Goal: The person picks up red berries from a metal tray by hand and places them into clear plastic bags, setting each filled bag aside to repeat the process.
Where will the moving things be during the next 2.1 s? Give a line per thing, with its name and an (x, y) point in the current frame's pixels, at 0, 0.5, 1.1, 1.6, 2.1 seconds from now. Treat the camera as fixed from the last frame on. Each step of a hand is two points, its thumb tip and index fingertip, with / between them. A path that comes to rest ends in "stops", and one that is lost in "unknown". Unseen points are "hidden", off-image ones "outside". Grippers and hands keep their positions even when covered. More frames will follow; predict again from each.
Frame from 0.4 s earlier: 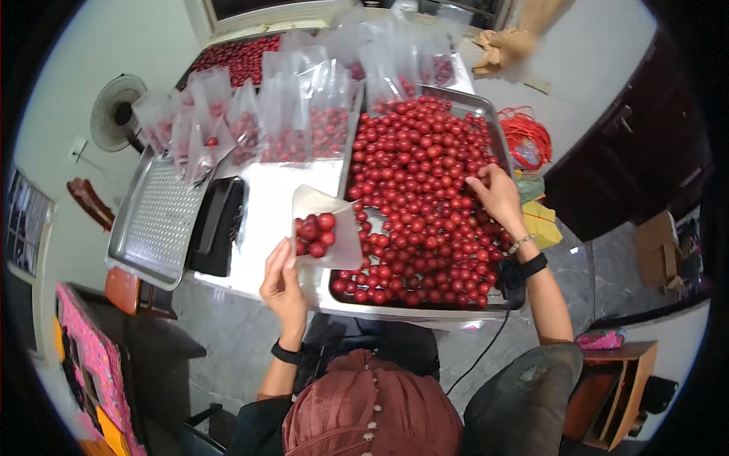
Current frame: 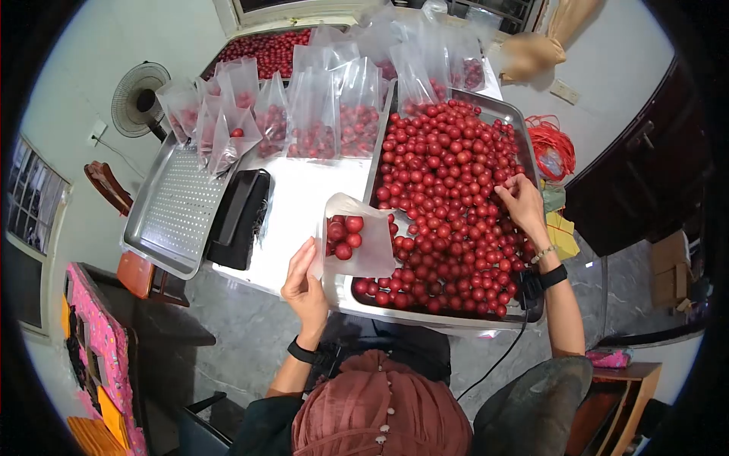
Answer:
clear plastic bag of red berries: (354, 237) (356, 248) (335, 235) (335, 218) (344, 225)
red berry: (497, 194) (450, 212) hidden hidden hidden
left hand: (310, 267)/(313, 246) (312, 268)/(315, 248) (316, 263)/(317, 244) (302, 246)/(303, 231) (306, 256)/(308, 241)
right hand: (498, 188)/(510, 188) (456, 229)/(454, 199) (345, 253)/(346, 240) (364, 204)/(361, 199) (391, 223)/(382, 204)

